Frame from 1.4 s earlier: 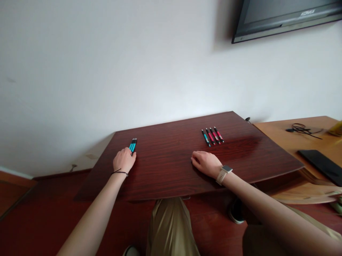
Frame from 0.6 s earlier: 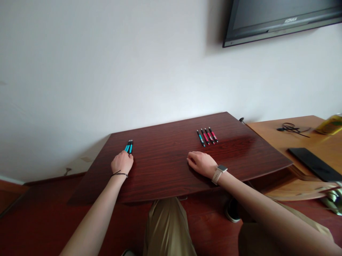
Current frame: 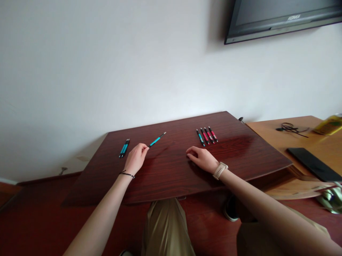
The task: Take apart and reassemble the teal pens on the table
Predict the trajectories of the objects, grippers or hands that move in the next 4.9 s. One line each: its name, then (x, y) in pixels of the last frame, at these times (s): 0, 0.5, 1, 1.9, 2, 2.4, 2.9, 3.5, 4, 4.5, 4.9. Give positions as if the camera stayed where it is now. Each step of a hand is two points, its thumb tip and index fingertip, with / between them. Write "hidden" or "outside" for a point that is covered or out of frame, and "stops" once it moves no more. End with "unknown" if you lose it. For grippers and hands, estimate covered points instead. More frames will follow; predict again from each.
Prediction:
teal pen barrel: (156, 141) (182, 142) (179, 143) (175, 145) stops
left hand: (147, 148)/(147, 150) (173, 146)/(171, 147) (170, 146)/(169, 145) (165, 141)/(163, 150) (165, 141)/(163, 151) (166, 142)/(164, 149) (166, 142)/(164, 148) (153, 143)/(154, 144) (154, 147)/(156, 146) (165, 145)/(167, 144) (165, 145)/(166, 148)
right hand: (188, 155)/(187, 154) (193, 139)/(193, 139) (190, 141)/(191, 142) (185, 147)/(188, 147) (185, 147)/(188, 147) (186, 146)/(188, 147) (186, 146)/(188, 147) (187, 146)/(189, 146) (186, 146)/(189, 146) (187, 144)/(188, 146) (186, 142)/(188, 151)

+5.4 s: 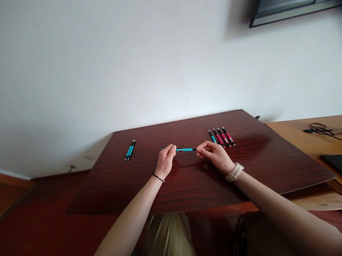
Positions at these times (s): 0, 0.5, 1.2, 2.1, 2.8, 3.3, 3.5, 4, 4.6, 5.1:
teal pen barrel: (185, 149) (189, 149) (189, 150) (186, 152) (186, 151) (174, 148) (172, 147) (168, 146) (159, 150) (175, 152)
left hand: (175, 146)/(172, 156) (181, 151)/(180, 149) (182, 148)/(180, 150) (178, 147)/(177, 154) (181, 151)/(180, 152) (168, 141)/(167, 150) (165, 140)/(165, 148) (162, 139)/(164, 147) (159, 138)/(160, 149) (170, 142)/(170, 150)
right hand: (198, 150)/(199, 151) (202, 150)/(202, 151) (201, 151)/(201, 151) (199, 153)/(200, 151) (199, 153)/(200, 151) (201, 151)/(202, 151) (203, 148)/(205, 148) (206, 151)/(206, 150) (204, 152)/(204, 147) (200, 154)/(190, 154)

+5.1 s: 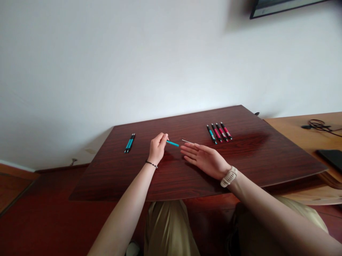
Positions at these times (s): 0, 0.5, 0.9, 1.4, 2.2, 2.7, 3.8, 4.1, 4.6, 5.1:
teal pen barrel: (173, 144) (174, 145) (169, 139) (160, 133) (173, 142) (176, 142) (179, 141) stops
left hand: (167, 135)/(167, 143) (170, 137)/(169, 144) (162, 133)/(164, 139) (153, 132)/(153, 132) (171, 146)/(169, 147) (175, 147)/(174, 147) (193, 155)/(189, 154) (192, 153)/(190, 153) (191, 154)/(192, 153) (183, 145)/(182, 147)
right hand: (195, 145)/(186, 145) (192, 146)/(184, 147) (191, 148)/(190, 146) (195, 153)/(193, 146) (194, 155)/(197, 143) (193, 153)/(195, 142) (198, 142)/(196, 138) (195, 146)/(190, 139) (194, 142)/(188, 140) (185, 151)/(185, 144)

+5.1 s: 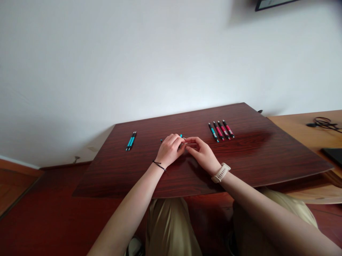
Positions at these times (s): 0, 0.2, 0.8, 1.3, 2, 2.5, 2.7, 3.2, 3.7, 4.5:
small white pen clicker piece: hidden hidden (187, 144) (188, 144) (187, 146) (181, 141) (179, 140) (174, 136) stops
left hand: (184, 143)/(184, 145) (184, 145)/(184, 146) (183, 144)/(181, 145) (168, 139)/(168, 140) (167, 140)/(168, 140) (185, 147)/(185, 147) (184, 146)/(184, 146) (174, 137)/(174, 138) (175, 139)/(174, 140) (171, 138)/(171, 136)
right hand: (187, 149)/(186, 142) (188, 147)/(187, 146) (189, 145)/(190, 145) (190, 144)/(191, 144) (190, 146)/(190, 145) (188, 146)/(188, 143) (187, 146)/(187, 143) (188, 146)/(186, 141) (189, 144)/(188, 140) (202, 139)/(201, 133)

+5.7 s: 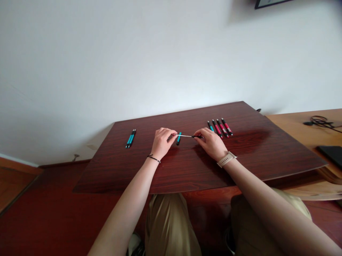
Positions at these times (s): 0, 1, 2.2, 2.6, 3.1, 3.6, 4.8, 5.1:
black pen grip section: (197, 137) (194, 139) (208, 135) (211, 133) (206, 136) (212, 137) (214, 141) (214, 142)
left hand: (177, 136)/(177, 136) (181, 140)/(181, 143) (177, 137)/(176, 140) (177, 137)/(176, 140) (178, 137)/(177, 140) (177, 137)/(176, 140) (187, 142)/(189, 142) (188, 142)/(189, 142)
right hand: (196, 138)/(195, 137) (193, 140)/(192, 140) (208, 136)/(207, 136) (211, 135)/(209, 132) (199, 137)/(196, 133) (204, 137)/(204, 138) (208, 141)/(207, 141) (208, 141)/(207, 141)

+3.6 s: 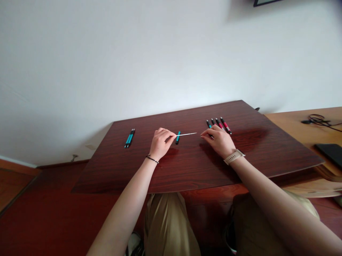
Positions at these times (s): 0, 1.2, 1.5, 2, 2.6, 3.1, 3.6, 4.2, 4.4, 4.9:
left hand: (175, 136)/(175, 139) (186, 141)/(188, 141) (187, 141)/(188, 142) (185, 142)/(185, 142) (185, 143)/(184, 144) (186, 144)/(184, 143) (185, 141)/(184, 142) (196, 144)/(198, 140) (198, 143)/(200, 142) (196, 141)/(197, 140)
right hand: (203, 136)/(202, 137) (206, 140)/(205, 140) (206, 140)/(205, 140) (206, 140)/(205, 140) (205, 141)/(204, 141) (204, 141)/(203, 141) (206, 140)/(204, 141) (199, 141)/(198, 143) (200, 140)/(199, 144) (200, 139)/(197, 141)

